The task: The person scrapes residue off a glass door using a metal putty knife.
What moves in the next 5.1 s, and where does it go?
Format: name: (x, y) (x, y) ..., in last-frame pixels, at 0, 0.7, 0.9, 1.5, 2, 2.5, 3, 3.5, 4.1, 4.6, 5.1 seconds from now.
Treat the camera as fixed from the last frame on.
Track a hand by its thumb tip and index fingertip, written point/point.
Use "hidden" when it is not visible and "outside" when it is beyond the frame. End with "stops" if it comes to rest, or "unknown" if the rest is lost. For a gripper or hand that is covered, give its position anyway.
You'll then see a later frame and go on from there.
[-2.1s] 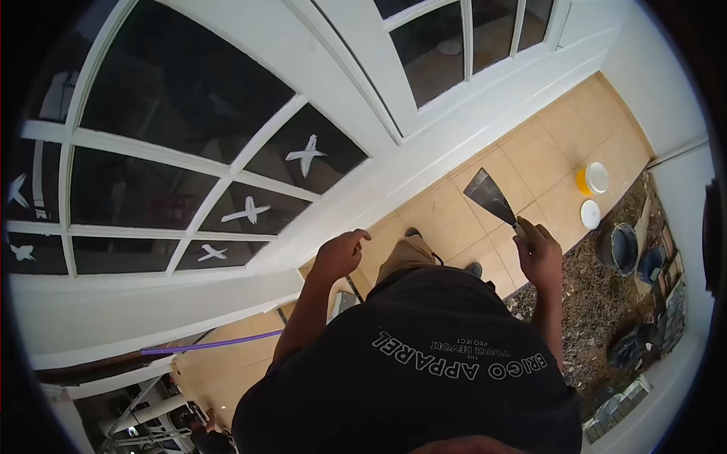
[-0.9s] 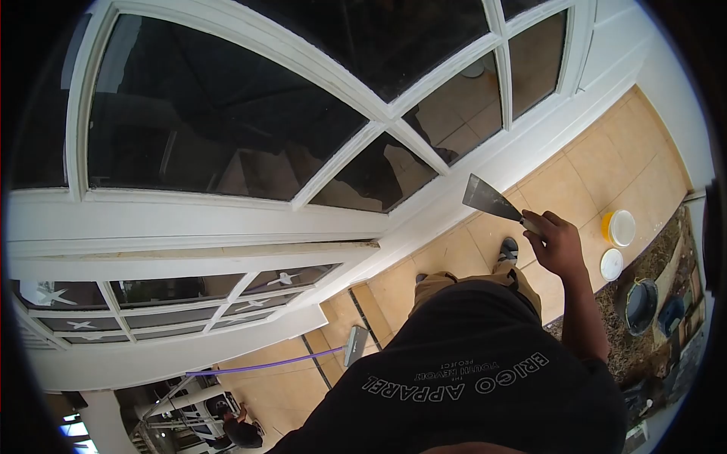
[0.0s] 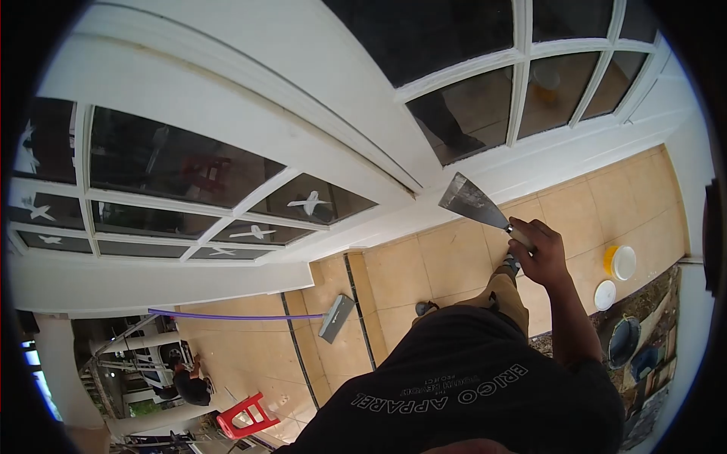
metal putty knife with pale handle: (486, 212) (322, 261) (309, 253) (321, 241) (284, 236) (255, 226) (212, 182) (33, 161) (43, 146) (48, 136) (43, 140)
small thin metal blade: hidden (315, 308) (318, 321) (287, 257) (284, 249) (249, 262) (178, 257) (128, 236) (56, 196) (74, 175) (74, 176)
left hand: (322, 353)/(333, 365) (316, 300)/(304, 283) (314, 311)/(308, 303) (291, 260)/(287, 248) (288, 253)/(290, 245) (259, 258)/(252, 250) (186, 257)/(186, 256) (71, 202)/(58, 200) (76, 145)/(46, 145) (101, 138)/(47, 140) (102, 136)/(45, 136)
right hand: (513, 244)/(512, 220) (353, 282)/(337, 266) (337, 268)/(321, 251) (347, 255)/(334, 238) (308, 258)/(294, 237) (279, 244)/(260, 219) (248, 230)/(220, 206) (58, 180)/(42, 165) (60, 173)/(44, 162) (69, 173)/(47, 158) (55, 184)/(37, 166)

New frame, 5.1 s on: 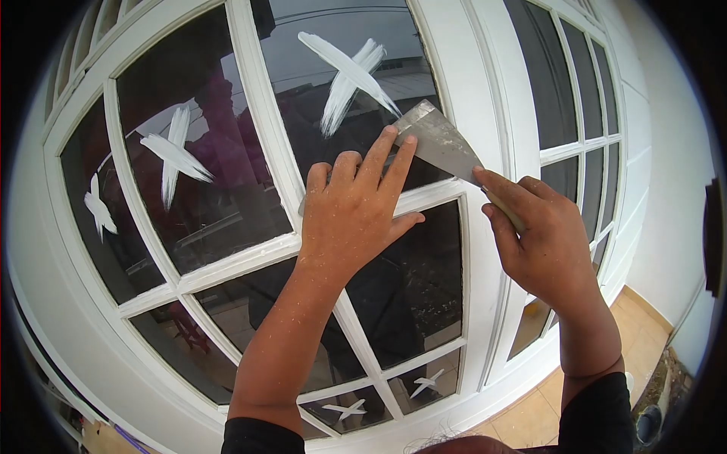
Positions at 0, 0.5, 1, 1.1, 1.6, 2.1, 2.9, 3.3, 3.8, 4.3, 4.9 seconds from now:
metal putty knife with pale handle: (454, 155) (451, 172) (435, 178) (436, 178) (435, 169) (446, 176) (438, 157) (434, 157) (434, 150) (437, 149) (430, 149)
left hand: (412, 219)/(408, 142) (409, 219)/(421, 159) (411, 216)/(418, 159) (411, 217)/(418, 158) (409, 215)/(416, 151) (406, 214)/(416, 151) (411, 213)/(411, 143) (411, 212)/(410, 141) (410, 211)/(412, 139) (407, 211)/(412, 138) (404, 210)/(406, 135)
right hand: (498, 208)/(485, 171) (495, 226)/(481, 189) (470, 239)/(459, 197) (471, 237)/(460, 195) (473, 227)/(458, 186) (480, 233)/(466, 192) (476, 211)/(456, 172) (476, 214)/(456, 173) (475, 203)/(458, 164) (476, 198)/(457, 161) (467, 198)/(446, 160)

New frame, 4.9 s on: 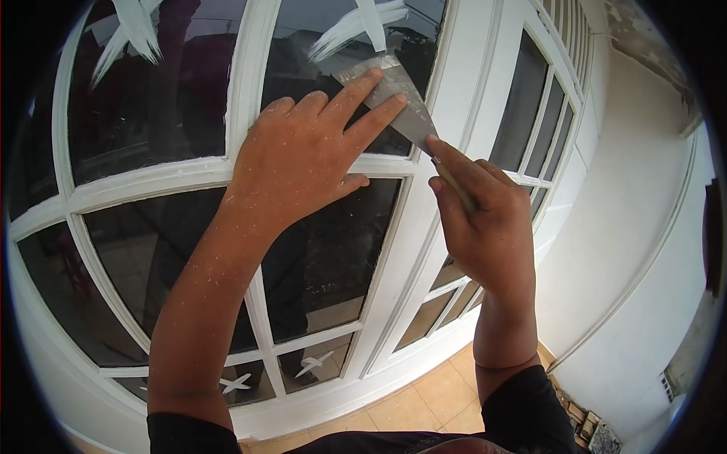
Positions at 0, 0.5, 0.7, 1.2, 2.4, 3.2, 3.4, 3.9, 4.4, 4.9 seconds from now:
metal putty knife with pale handle: (413, 119) (417, 115) (417, 111) (412, 108) (420, 100) (348, 139) (319, 138) (304, 136) (313, 120) (311, 135)
left hand: (349, 172)/(395, 97) (354, 173)/(402, 98) (355, 173)/(403, 97) (354, 177)/(401, 96) (354, 177)/(406, 100) (281, 190)/(329, 107) (276, 178)/(314, 100) (273, 171)/(299, 99) (274, 166)/(298, 90) (272, 166)/(301, 88)
right hand: (435, 178)/(430, 135) (443, 175)/(437, 131) (446, 175)/(443, 133) (444, 173)/(438, 132) (454, 163)/(447, 124) (344, 221)/(361, 172) (299, 232)/(324, 186) (287, 232)/(308, 193) (287, 211)/(311, 179) (294, 222)/(316, 191)

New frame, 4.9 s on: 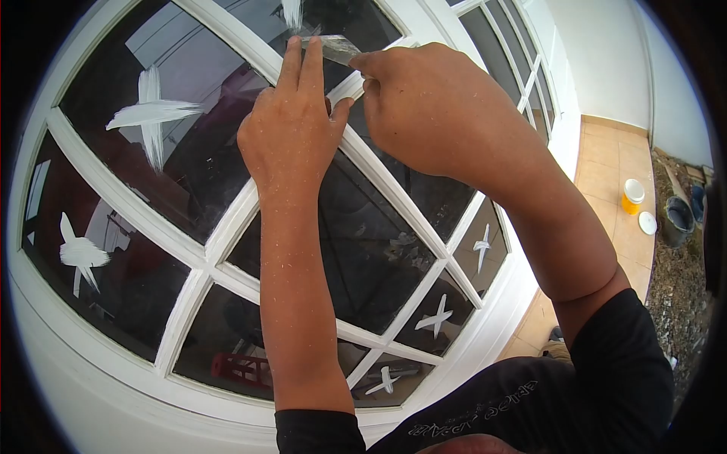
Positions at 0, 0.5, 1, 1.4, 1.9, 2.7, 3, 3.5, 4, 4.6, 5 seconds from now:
metal putty knife with pale handle: (343, 53) (353, 49) (344, 48) (341, 39) (348, 52) (392, 71) (444, 73) (453, 85) (418, 69) (351, 54) (345, 38)
left hand: (335, 102)/(309, 43) (335, 105)/(312, 49) (336, 100)/(317, 43) (336, 101)/(318, 42) (335, 100)/(317, 43) (328, 98)/(304, 39) (357, 101)/(355, 57) (349, 70)/(339, 68) (356, 83)/(341, 61) (342, 108)/(348, 53) (346, 108)/(348, 47)
right hand: (384, 87)/(377, 75) (391, 96)/(386, 80) (387, 82)/(376, 69) (378, 94)/(377, 75) (385, 102)/(382, 81) (468, 119)/(433, 81) (516, 116)/(486, 90) (516, 135)/(494, 101) (473, 116)/(451, 86) (384, 87)/(373, 66) (384, 69)/(374, 52)

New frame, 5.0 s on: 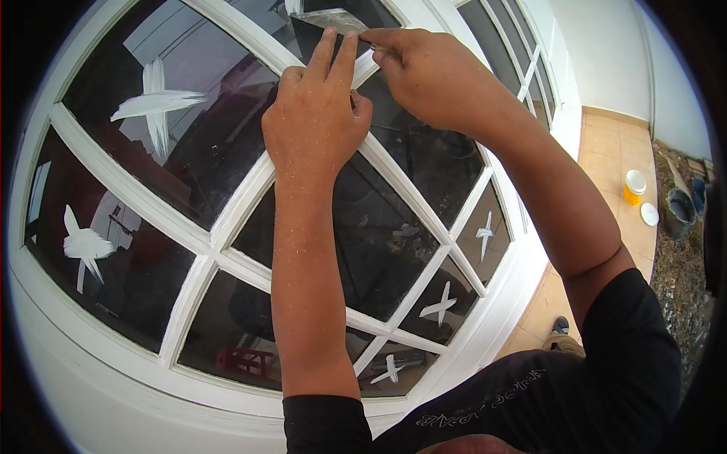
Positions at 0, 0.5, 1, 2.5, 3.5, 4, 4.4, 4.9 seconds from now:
metal putty knife with pale handle: (346, 27) (348, 22) (346, 28) (340, 21) (336, 30) (326, 32) (323, 25) (321, 21)
left hand: (349, 95)/(350, 36) (350, 95)/(352, 34) (347, 87)/(347, 33) (344, 88)/(340, 31) (342, 85)/(342, 33) (336, 82)/(327, 31) stops
right hand: (385, 56)/(376, 41) (385, 52)/(374, 37) (377, 73)/(374, 44) (375, 82)/(371, 49) (376, 76)/(371, 56) (363, 91)/(359, 77) (367, 83)/(360, 59) (357, 75)/(353, 58)

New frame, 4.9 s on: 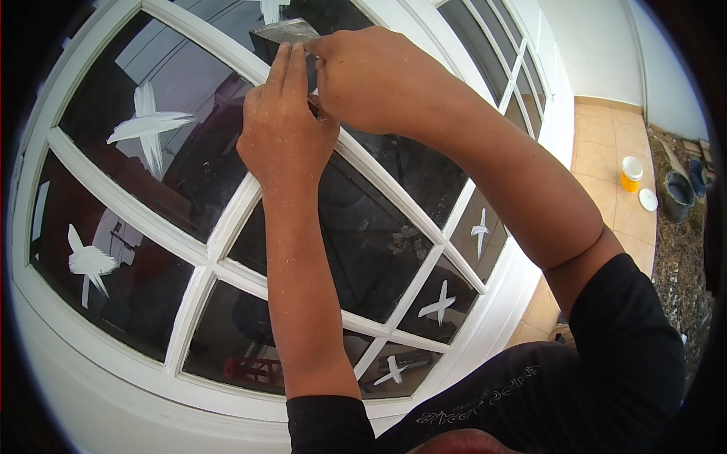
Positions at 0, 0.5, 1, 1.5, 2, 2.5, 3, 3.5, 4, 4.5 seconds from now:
metal putty knife with pale handle: (296, 36) (287, 29) (283, 36) (283, 36) (604, 238) (572, 174) (584, 172) (597, 164) (617, 186) (628, 197)
small thin metal blade: hidden hidden hidden hidden hidden hidden hidden (559, 134) (565, 135) (606, 171)
left hand: (313, 95)/(299, 49) (317, 97)/(295, 53) (311, 88)/(285, 59) (304, 92)/(280, 66) (299, 93)/(292, 70) (319, 54)/(274, 36) (489, 91)/(498, 108) (558, 119)/(557, 114) (558, 116)/(558, 107) (612, 158)/(612, 166)
right hand: (333, 86)/(329, 69) (315, 89)/(317, 78) (314, 91)/(318, 80) (323, 81)/(326, 72) (607, 264)/(611, 248) (587, 201)/(583, 184) (603, 191)/(595, 174) (623, 180)/(613, 166) (636, 203)/(627, 189) (650, 205)/(635, 207)

